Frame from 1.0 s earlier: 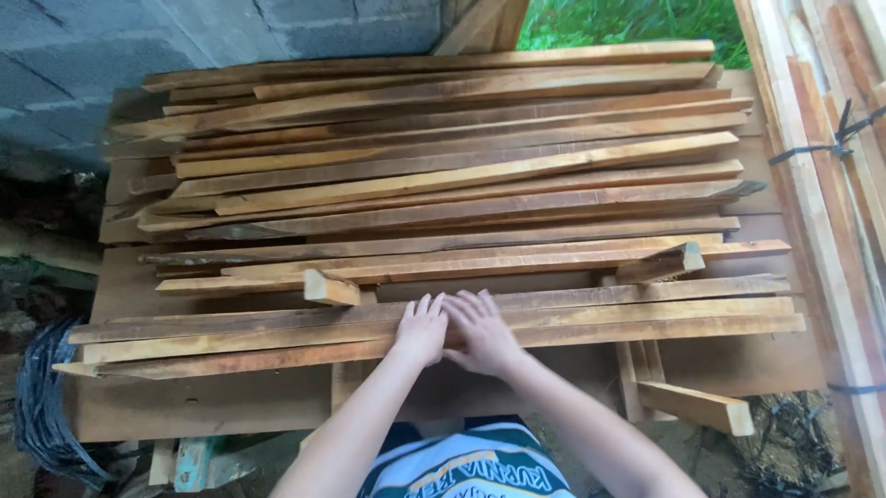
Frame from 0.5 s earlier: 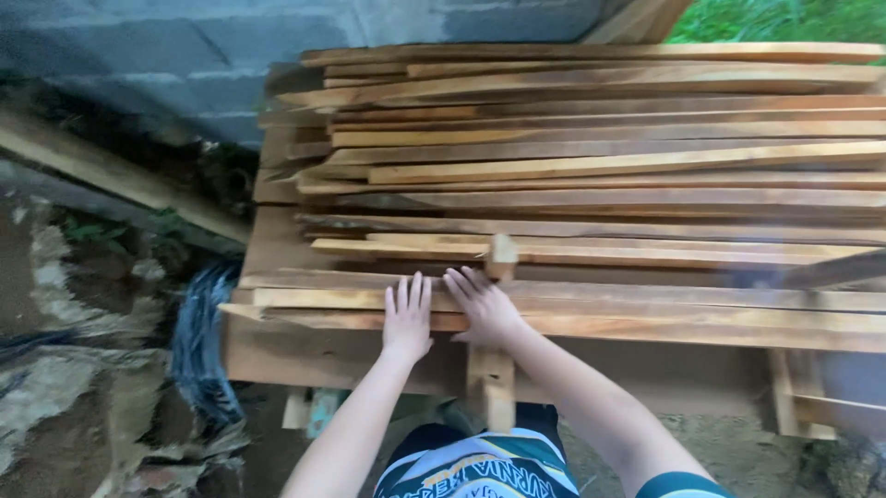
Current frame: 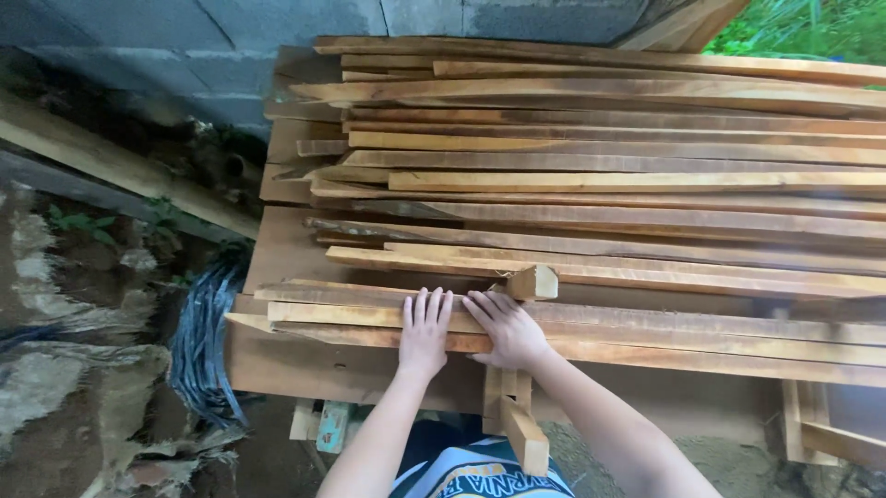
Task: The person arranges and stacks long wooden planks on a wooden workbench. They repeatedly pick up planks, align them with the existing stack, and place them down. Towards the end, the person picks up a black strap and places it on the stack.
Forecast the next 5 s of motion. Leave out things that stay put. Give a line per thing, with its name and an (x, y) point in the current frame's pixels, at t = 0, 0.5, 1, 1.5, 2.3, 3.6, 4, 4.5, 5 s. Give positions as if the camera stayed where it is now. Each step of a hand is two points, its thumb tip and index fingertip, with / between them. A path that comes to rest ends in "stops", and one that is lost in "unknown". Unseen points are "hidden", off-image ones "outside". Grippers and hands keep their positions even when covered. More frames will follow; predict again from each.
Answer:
black strap: hidden hidden hidden (228, 338) (423, 263) (489, 353) (473, 377) (495, 372) (469, 314)
left hand: (434, 349)/(447, 294) (418, 354)/(412, 320) (210, 354)/(217, 346) (226, 355)/(226, 340) (310, 369)/(313, 363) (426, 338)/(437, 333) (481, 367)/(493, 365) (476, 402)/(494, 408) (481, 350)/(489, 344)
right hand: (480, 360)/(467, 302) (411, 329)/(404, 293) (223, 344)/(235, 330) (240, 322)/(251, 335) (438, 254)/(438, 251) (440, 284)/(457, 295) (476, 331)/(467, 300) (506, 330)/(505, 327) (474, 290)/(468, 310)

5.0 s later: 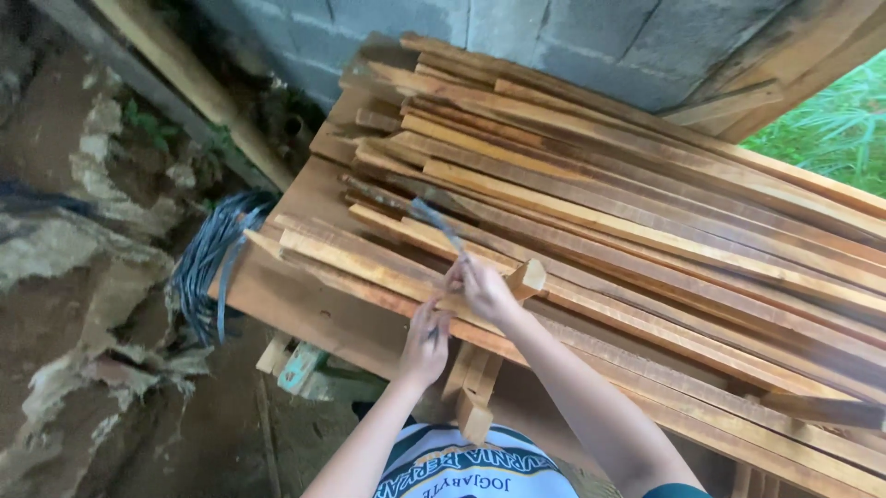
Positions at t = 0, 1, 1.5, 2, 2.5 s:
black strap: (448, 284) (456, 268) (458, 270) (456, 260) (448, 267)
left hand: (447, 319)/(456, 319) (438, 310)/(439, 338) (448, 316)/(447, 332) (431, 310)/(435, 337) (452, 303)/(452, 315)

